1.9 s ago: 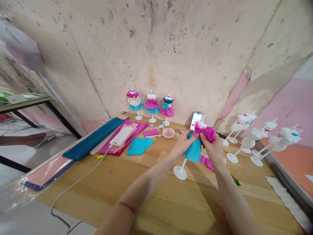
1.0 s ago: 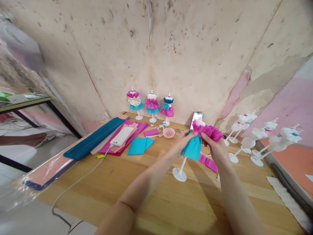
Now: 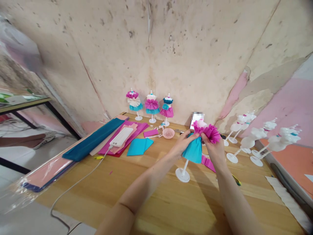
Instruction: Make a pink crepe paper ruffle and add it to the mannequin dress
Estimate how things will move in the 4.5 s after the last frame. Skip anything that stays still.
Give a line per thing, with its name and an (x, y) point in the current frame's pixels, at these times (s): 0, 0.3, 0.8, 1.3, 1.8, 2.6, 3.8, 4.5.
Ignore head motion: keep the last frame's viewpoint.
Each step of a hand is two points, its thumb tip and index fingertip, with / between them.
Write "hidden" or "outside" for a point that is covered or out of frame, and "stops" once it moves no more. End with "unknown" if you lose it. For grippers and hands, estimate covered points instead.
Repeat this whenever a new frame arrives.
white mini mannequin with teal skirt: (193, 150) (196, 147) (198, 145) (198, 147) (198, 146) (196, 150) (192, 148) (192, 151)
pink crepe paper ruffle: (208, 133) (208, 137) (206, 141) (212, 136) (207, 140) (209, 134) (205, 133) (206, 133)
left hand: (199, 134)/(199, 134) (199, 139)/(199, 131) (198, 142)/(200, 134) (200, 136)/(197, 128) (195, 138)/(198, 134) (204, 139)/(199, 135) (198, 134)/(193, 132) (197, 134)/(193, 135)
right hand: (202, 133)/(203, 131) (204, 137)/(204, 131) (206, 141)/(206, 131) (205, 136)/(208, 130) (204, 139)/(208, 134) (204, 134)/(201, 131) (203, 136)/(202, 133) (204, 136)/(203, 137)

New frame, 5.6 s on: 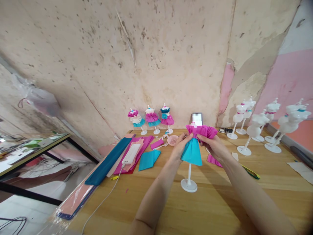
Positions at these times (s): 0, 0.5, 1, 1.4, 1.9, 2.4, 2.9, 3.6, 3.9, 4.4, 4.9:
left hand: (193, 134)/(192, 136) (193, 133)/(190, 137) (193, 134)/(192, 136) (194, 134)/(192, 136) (196, 136)/(194, 136) (195, 137)/(193, 131) (194, 137)/(191, 130) (193, 137)/(191, 129) (194, 137)/(193, 130) stops

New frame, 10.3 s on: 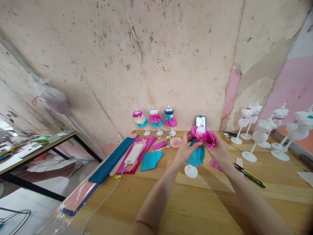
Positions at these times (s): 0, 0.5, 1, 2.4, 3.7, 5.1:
left hand: (203, 142)/(197, 134) (198, 140)/(195, 133) (196, 138)/(195, 134) (200, 140)/(197, 135) stops

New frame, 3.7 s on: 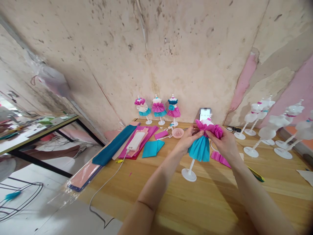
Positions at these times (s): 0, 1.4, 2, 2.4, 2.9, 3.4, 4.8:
white mini mannequin with teal skirt: (200, 148) (201, 144) (202, 141) (201, 147) (200, 146) stops

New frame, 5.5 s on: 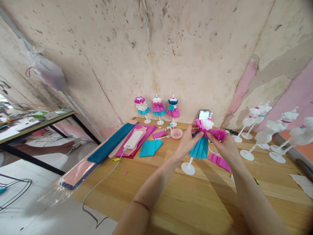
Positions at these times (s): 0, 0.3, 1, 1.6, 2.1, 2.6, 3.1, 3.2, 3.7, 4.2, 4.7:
white mini mannequin with teal skirt: (199, 147) (199, 147) (199, 147) (201, 149) (201, 149) (199, 147) (202, 141) (202, 141) (195, 163) (200, 170) (198, 169)
pink crepe paper ruffle: (212, 133) (212, 133) (214, 132) (213, 131) (213, 131) (214, 134) (208, 135) (208, 134) (202, 151) (206, 157) (205, 155)
left hand: (205, 132)/(202, 127) (205, 132)/(202, 127) (205, 133)/(202, 127) (206, 133)/(203, 127) (207, 135)/(203, 128) (201, 135)/(200, 128) (205, 138)/(200, 125) (204, 138)/(199, 125) (196, 155)/(196, 145) (200, 161)/(198, 149) (197, 156)/(190, 141)
right hand: (209, 134)/(207, 132) (211, 132)/(208, 131) (210, 133)/(209, 132) (209, 133)/(211, 130) (210, 132)/(212, 130) (211, 136)/(208, 136) (212, 138)/(214, 134) (211, 138)/(215, 130) (200, 155)/(200, 147) (205, 159)/(204, 152) (202, 159)/(201, 150)

